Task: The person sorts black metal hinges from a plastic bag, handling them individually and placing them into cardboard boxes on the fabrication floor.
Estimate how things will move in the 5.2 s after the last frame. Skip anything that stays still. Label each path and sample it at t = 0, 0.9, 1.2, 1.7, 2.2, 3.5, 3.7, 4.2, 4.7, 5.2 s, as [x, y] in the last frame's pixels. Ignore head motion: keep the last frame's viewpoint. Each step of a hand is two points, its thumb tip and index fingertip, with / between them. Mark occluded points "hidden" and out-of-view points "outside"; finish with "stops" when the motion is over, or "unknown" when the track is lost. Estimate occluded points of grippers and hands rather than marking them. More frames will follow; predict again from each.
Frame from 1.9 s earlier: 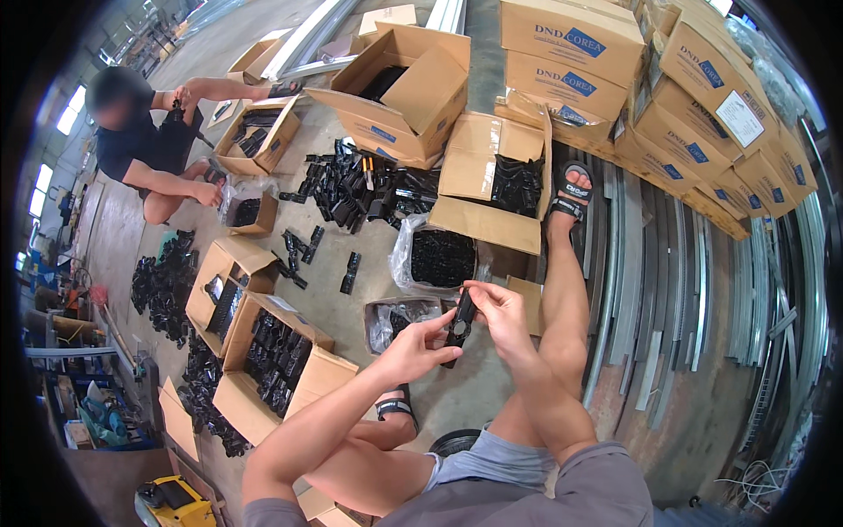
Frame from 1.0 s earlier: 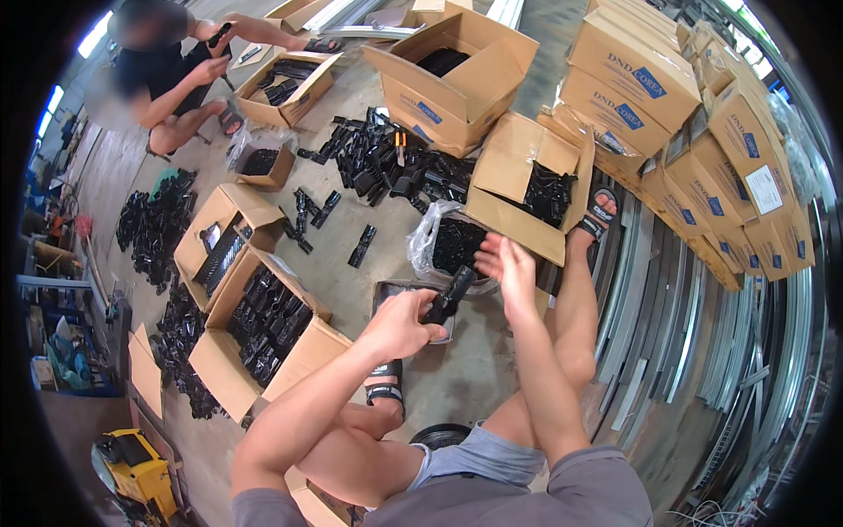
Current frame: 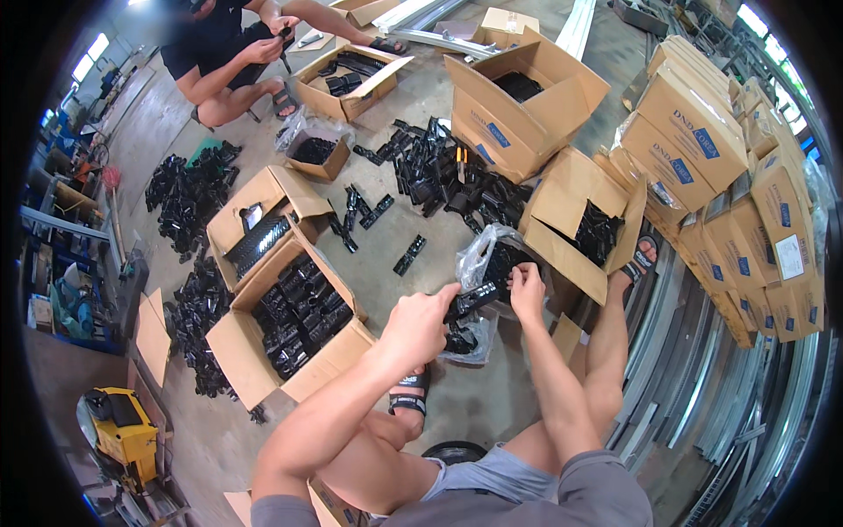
black metal hinge: [468, 302] [492, 310] [483, 315] [488, 332] [459, 335] [437, 335] [403, 335] [406, 325] [444, 301] [455, 299]
left hand: [440, 330]/[454, 289] [455, 322]/[465, 308] [443, 332]/[465, 308] [449, 344]/[461, 329] [432, 350]/[456, 317] [423, 357]/[437, 321] [388, 355]/[398, 319] [383, 348]/[400, 306] [415, 326]/[431, 292] [433, 318]/[445, 287]
right hand: [515, 268]/[515, 266] [520, 344]/[518, 340] [497, 397]/[498, 401] [566, 377]/[562, 383] [576, 442]/[571, 448] [584, 464]/[580, 472] [597, 462]/[593, 471] [651, 365]/[652, 377] [518, 294]/[516, 288] [516, 286]/[517, 279]

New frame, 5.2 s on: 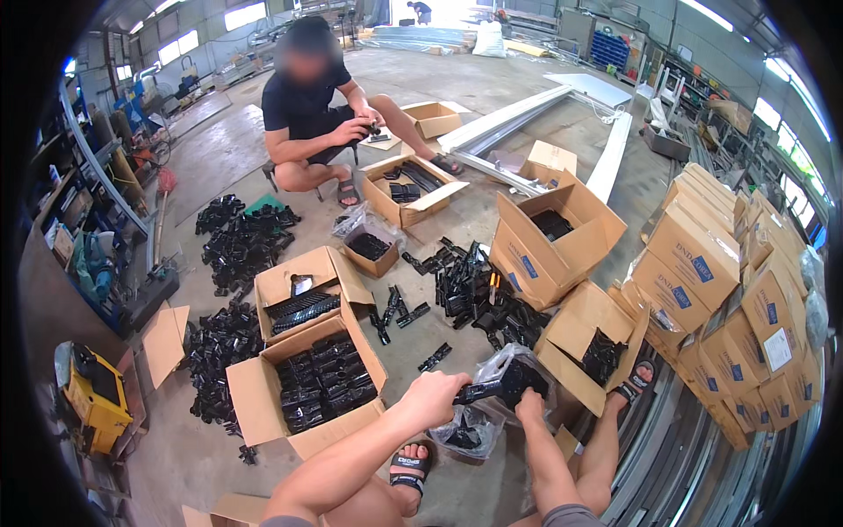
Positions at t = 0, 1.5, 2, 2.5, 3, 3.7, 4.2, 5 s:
black metal hinge: [476, 393] [518, 402] [499, 404] [457, 364] [477, 366] [475, 360] [503, 383] [526, 390]
left hand: [455, 405]/[469, 383] [489, 425]/[527, 391] [487, 435]/[511, 377] [456, 393]/[452, 337] [473, 393]/[477, 340] [473, 389]/[470, 335] [499, 411]/[501, 355] [523, 414]/[526, 358]
right hand: [524, 399]/[526, 394] [555, 395]/[558, 378] [527, 393]/[534, 371] [464, 431]/[462, 430] [453, 438]/[455, 436] [461, 430]/[466, 428] [540, 379]/[539, 370] [546, 388]/[548, 378]

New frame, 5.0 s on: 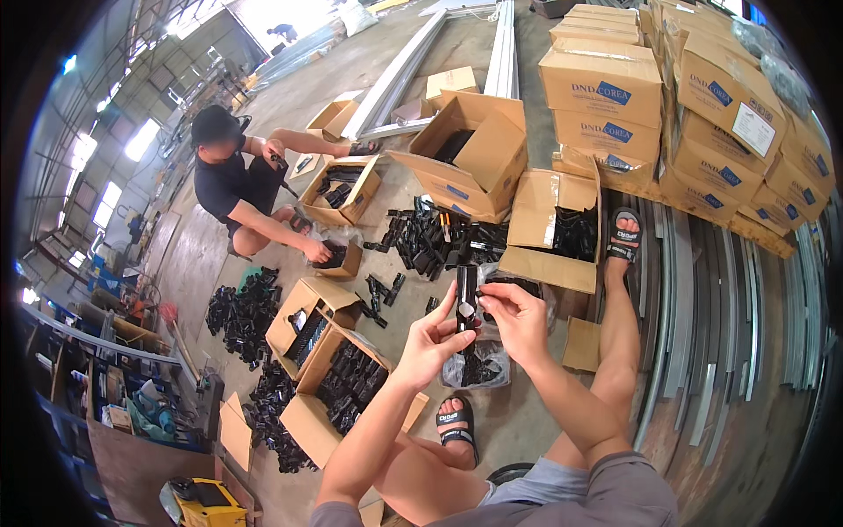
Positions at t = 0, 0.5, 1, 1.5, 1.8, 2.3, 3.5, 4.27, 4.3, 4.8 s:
black metal hinge: [466, 311] [470, 313] [468, 313] [469, 313] [468, 311] [450, 321] [471, 333] [450, 352] [450, 352] [434, 349]
left hand: [472, 335]/[453, 282] [474, 343]/[460, 287] [472, 341]/[458, 287] [473, 343]/[460, 288] [465, 343]/[463, 290] [440, 316]/[423, 290] [474, 356]/[468, 327] [456, 377]/[451, 346] [456, 378]/[453, 346] [432, 372]/[432, 337]
right hand: [485, 300]/[483, 290] [486, 298]/[487, 296] [489, 301]/[490, 294] [487, 298]/[488, 298] [497, 288]/[491, 286] [479, 313]/[482, 308] [482, 331]/[483, 309] [457, 349]/[458, 332] [456, 348]/[457, 332] [502, 294]/[502, 285]

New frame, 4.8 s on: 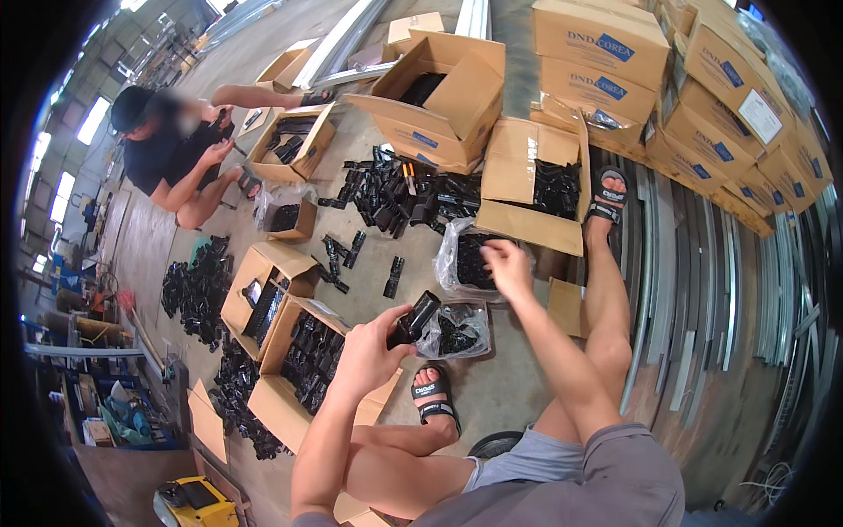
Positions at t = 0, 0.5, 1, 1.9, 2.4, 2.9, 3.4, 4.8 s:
black metal hinge: [411, 324] [414, 319] [418, 319] [435, 316] [432, 306] [435, 310] stops
left hand: [411, 351]/[407, 310] [399, 341]/[403, 306] [405, 339]/[409, 306] [416, 328]/[421, 300] [426, 337]/[431, 281] [435, 342]/[432, 284] [437, 337]/[441, 279] [434, 337]/[439, 285]
right hand: [482, 255]/[481, 244] [502, 267]/[502, 264] [492, 268]/[493, 266] [444, 309]/[443, 303] [465, 288]/[459, 264] [461, 302]/[454, 276] [470, 301]/[467, 272] [468, 301]/[466, 273]

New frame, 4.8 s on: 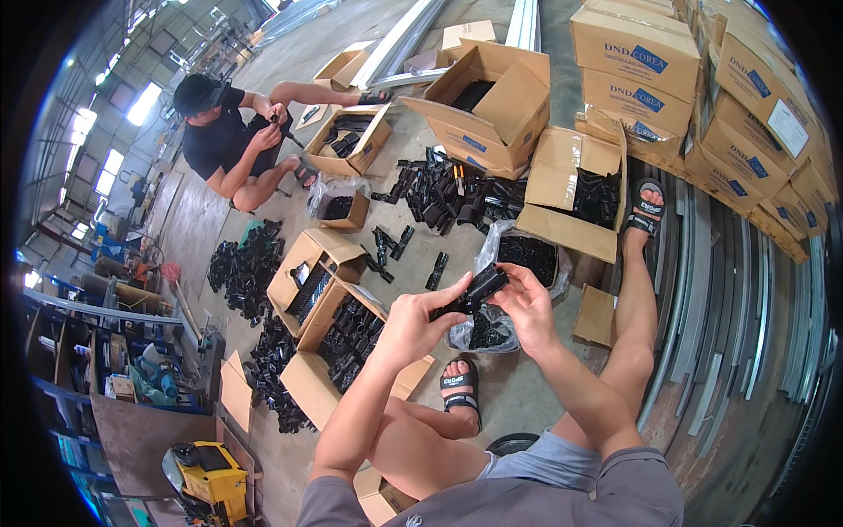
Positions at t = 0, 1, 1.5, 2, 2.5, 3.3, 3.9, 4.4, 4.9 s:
black metal hinge: [473, 295] [472, 292] [478, 294] [483, 297] [484, 295] [473, 297] [407, 259] [411, 258] [412, 264]
left hand: [463, 320]/[471, 272] [464, 314]/[472, 270] [472, 318]/[478, 276] [481, 326]/[485, 274] [481, 323]/[486, 275] [473, 325]/[476, 279] [409, 274]/[391, 242] [413, 272]/[398, 240] [415, 277]/[400, 243]
right hand: [498, 292]/[499, 266] [496, 285]/[496, 260] [492, 288]/[494, 261] [498, 285]/[497, 264] [498, 283]/[497, 266] [485, 282]/[486, 265] [497, 326]/[501, 323] [493, 343]/[496, 337] [491, 321]/[496, 323]

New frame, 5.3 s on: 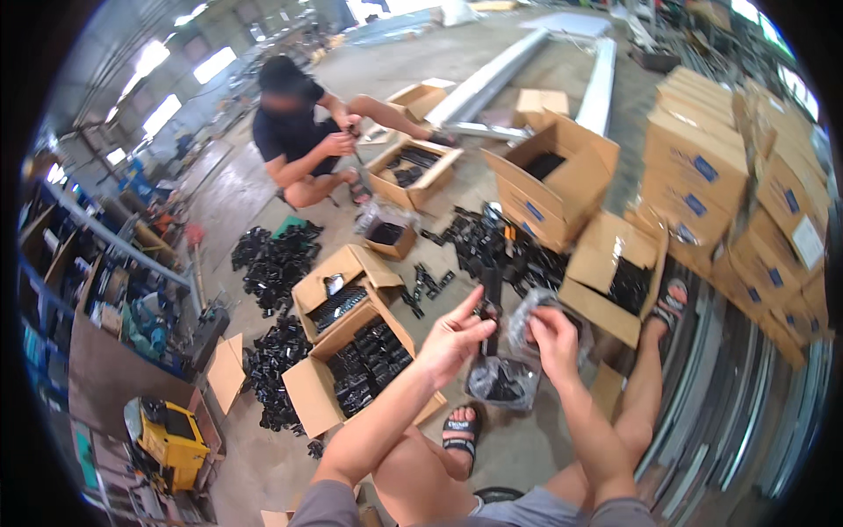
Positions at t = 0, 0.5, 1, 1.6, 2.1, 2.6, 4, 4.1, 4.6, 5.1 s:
black metal hinge: [489, 311] [517, 326] [532, 329] [538, 326] [540, 328] [541, 328] [544, 332] [543, 331] [493, 305] [356, 381]
left hand: [489, 326]/[477, 288] [518, 342]/[511, 299] [530, 345]/[526, 300] [537, 349]/[535, 301] [537, 353]/[539, 305] [537, 354]/[539, 308] [538, 357]/[543, 311] [537, 357]/[542, 311] [494, 332]/[490, 288] [349, 397]/[349, 375]
right hand: [535, 322]/[532, 315] [545, 322]/[548, 309] [555, 322]/[555, 310] [558, 320]/[553, 318] [563, 326]/[556, 336] [560, 330]/[555, 335] [562, 331]/[557, 334] [563, 329]/[556, 331] [581, 320]/[565, 334] [578, 347]/[573, 361]

